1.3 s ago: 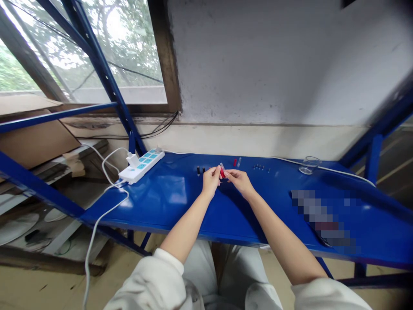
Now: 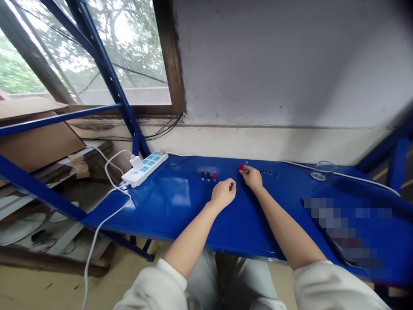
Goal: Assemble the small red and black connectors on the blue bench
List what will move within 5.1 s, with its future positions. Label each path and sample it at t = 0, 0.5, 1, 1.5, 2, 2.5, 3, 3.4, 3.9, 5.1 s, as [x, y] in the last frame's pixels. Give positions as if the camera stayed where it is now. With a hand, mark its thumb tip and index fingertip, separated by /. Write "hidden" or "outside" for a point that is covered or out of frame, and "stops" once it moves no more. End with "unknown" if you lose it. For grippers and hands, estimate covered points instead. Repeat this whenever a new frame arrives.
small red connector: [215, 176] [215, 176] [215, 176] [223, 176] [231, 175] [236, 176] [225, 174] [228, 178] [229, 177] [242, 172]
left hand: [234, 185]/[236, 186] [236, 185]/[238, 187] [234, 185]/[235, 182] [220, 180]/[216, 168] [226, 173]/[229, 172] [232, 174]/[233, 175] [220, 168]/[223, 173] [226, 171]/[226, 174] [228, 174]/[229, 177] [232, 184]/[236, 185]
right hand: [241, 171]/[242, 173] [241, 171]/[243, 173] [242, 172]/[244, 174] [245, 174]/[247, 175] [238, 171]/[236, 182] [242, 172]/[239, 179] [232, 179]/[233, 178] [234, 175]/[234, 176] [228, 182]/[229, 182] [242, 176]/[242, 178]

